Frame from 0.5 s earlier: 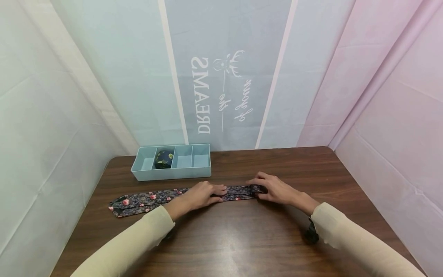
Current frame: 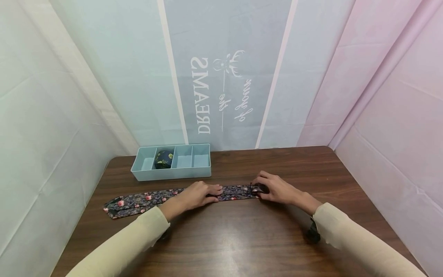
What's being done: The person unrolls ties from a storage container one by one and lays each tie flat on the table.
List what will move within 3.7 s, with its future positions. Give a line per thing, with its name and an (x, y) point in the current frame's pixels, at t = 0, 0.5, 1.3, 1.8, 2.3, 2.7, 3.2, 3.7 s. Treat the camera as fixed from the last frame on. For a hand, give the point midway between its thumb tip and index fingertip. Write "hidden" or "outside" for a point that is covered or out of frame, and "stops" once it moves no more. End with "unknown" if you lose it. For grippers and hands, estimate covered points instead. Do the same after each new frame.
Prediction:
dark tie with pink flowers: (177, 192) (178, 191) (187, 193) (187, 193) (189, 192) (189, 192) (187, 192) (186, 191)
left hand: (224, 197) (224, 196) (247, 195) (249, 195) (248, 194) (247, 195) (244, 196) (241, 196)
right hand: (259, 191) (264, 190) (259, 190) (261, 190) (268, 189) (270, 188) (276, 187) (282, 188)

